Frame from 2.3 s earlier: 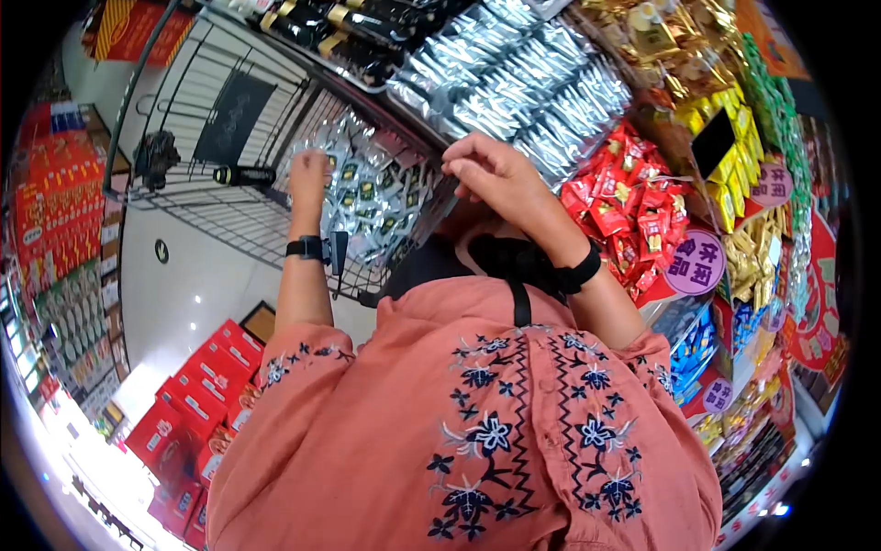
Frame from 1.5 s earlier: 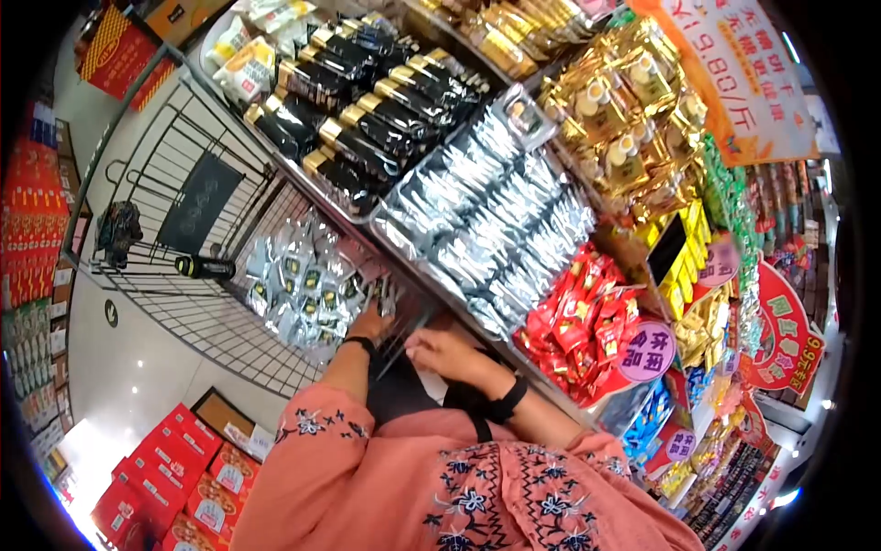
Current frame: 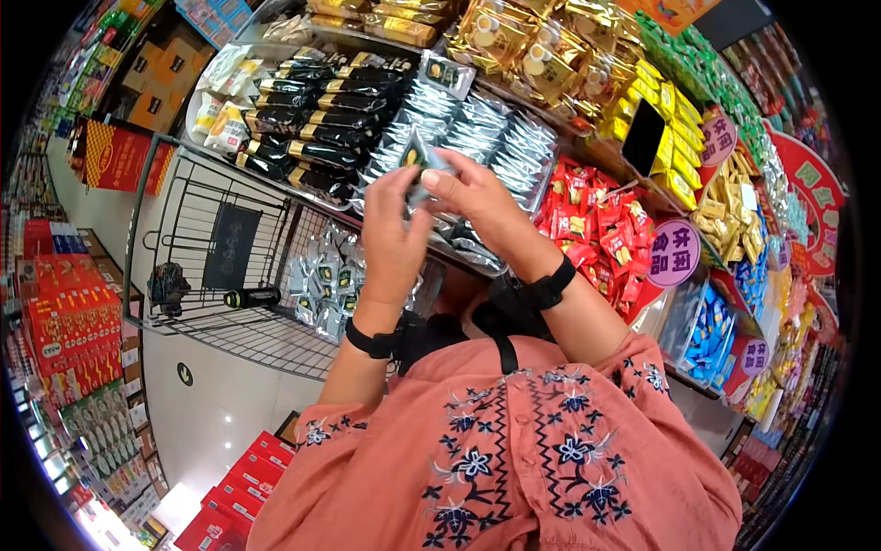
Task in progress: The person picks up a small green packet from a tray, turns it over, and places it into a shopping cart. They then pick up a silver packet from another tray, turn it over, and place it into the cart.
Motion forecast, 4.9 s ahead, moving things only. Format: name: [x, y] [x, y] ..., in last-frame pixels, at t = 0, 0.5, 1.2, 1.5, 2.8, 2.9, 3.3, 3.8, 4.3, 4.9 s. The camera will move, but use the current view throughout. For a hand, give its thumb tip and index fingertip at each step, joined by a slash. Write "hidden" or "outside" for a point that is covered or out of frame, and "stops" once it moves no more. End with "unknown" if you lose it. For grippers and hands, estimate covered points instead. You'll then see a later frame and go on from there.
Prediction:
silver snack packet with green label: [420, 164] [454, 165] [449, 167] [448, 135] [446, 83] [446, 82] hidden hidden hidden hidden
left hand: [421, 196]/[409, 169] [420, 160]/[426, 156] [423, 157]/[427, 158] [422, 127]/[419, 129] [451, 90]/[423, 72] [450, 91]/[422, 73] [396, 116]/[371, 97] [379, 302]/[374, 301] [394, 325]/[389, 319] [345, 302]/[351, 292]
right hand: [432, 175]/[422, 161] [472, 165]/[460, 150] [466, 178]/[455, 163] [474, 141]/[473, 147] [466, 87]/[465, 94] [469, 89]/[468, 94] [480, 123]/[474, 124] [415, 294]/[413, 294] [419, 309]/[419, 309] [409, 294]/[406, 296]

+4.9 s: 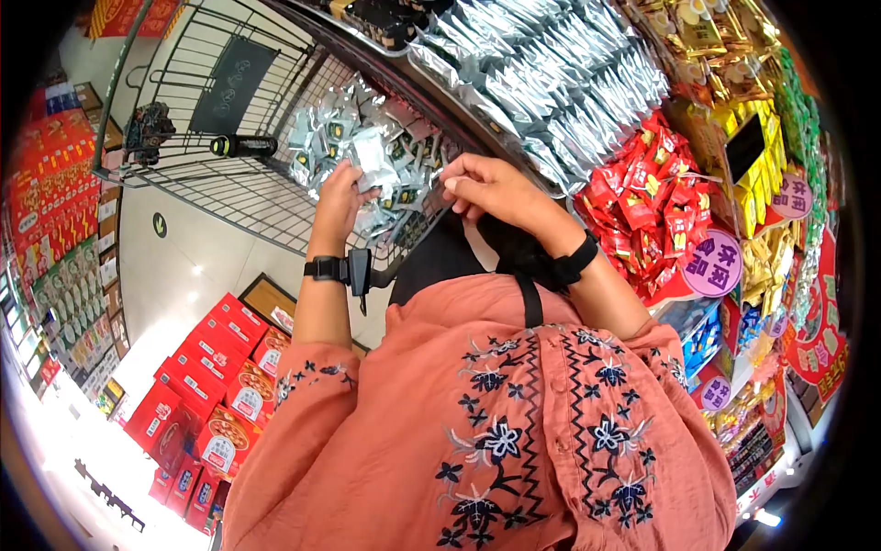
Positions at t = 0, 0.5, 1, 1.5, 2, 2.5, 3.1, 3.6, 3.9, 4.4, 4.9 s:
silver snack packet with green label: [373, 158] [458, 99] [499, 109] [510, 134] outside outside outside outside hidden hidden hidden
left hand: [357, 169]/[367, 159] [456, 143]/[450, 99] [454, 113]/[456, 102] [496, 110]/[496, 100] outside outside outside outside outside [391, 185]/[388, 174] [407, 197]/[420, 186]
right hand: [449, 183]/[442, 183] [473, 120]/[453, 105] [525, 110]/[496, 108] [532, 122]/[521, 128] [605, 19]/[599, 22] outside outside outside/[610, 1] [588, 24]/[582, 23] [434, 190]/[431, 179] [443, 187]/[440, 180]

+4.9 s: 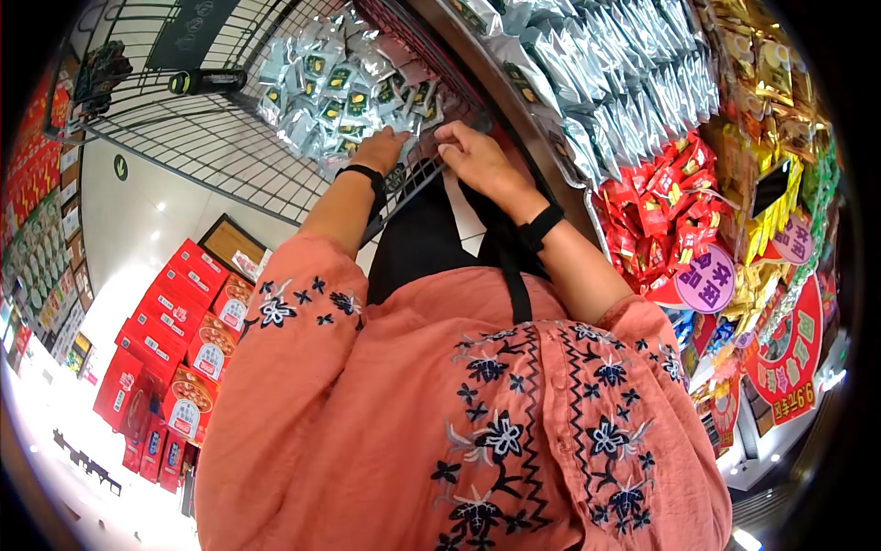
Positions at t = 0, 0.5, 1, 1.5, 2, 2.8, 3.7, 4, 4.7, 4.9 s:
silver snack packet with green label: hidden hidden [392, 148] [422, 147] [453, 123] outside outside outside hidden hidden
left hand: [391, 147]/[406, 135] [390, 168]/[386, 146] [389, 129]/[390, 127] [395, 136]/[405, 141] [424, 134]/[422, 129] unknown
right hand: [442, 147]/[438, 138] [439, 147]/[439, 139] [427, 137]/[433, 124] [448, 127]/[439, 120] [504, 115]/[494, 106] outside outside outside [700, 30]/[686, 31] [613, 62]/[597, 63]

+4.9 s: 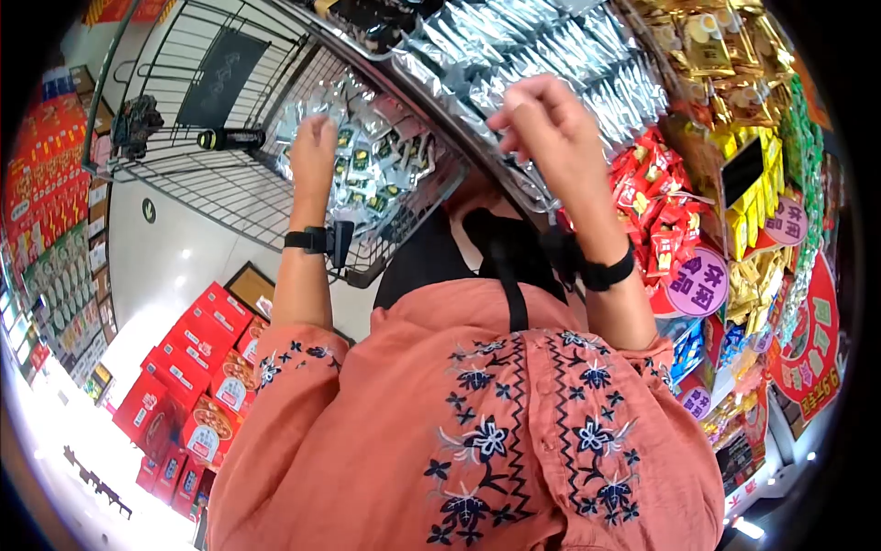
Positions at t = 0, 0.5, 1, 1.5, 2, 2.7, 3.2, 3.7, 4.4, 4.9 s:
silver snack packet with green label: hidden hidden hidden [365, 171] [357, 153] [515, 141] [558, 6] outside outside outside
left hand: [331, 123]/[325, 121] [363, 172]/[349, 167] [373, 170]/[354, 170] [370, 170]/[368, 180] [349, 165]/[348, 150] [469, 125]/[468, 113] outside outside outside outside
right hand: [511, 98]/[505, 101] [394, 219]/[396, 207] [404, 216]/[407, 214] [404, 205]/[406, 207] [388, 174]/[388, 168] [564, 163]/[556, 160] [602, 35]/[592, 33] [592, 6]/[586, 5] [591, 9]/[586, 8] [608, 36]/[604, 18]

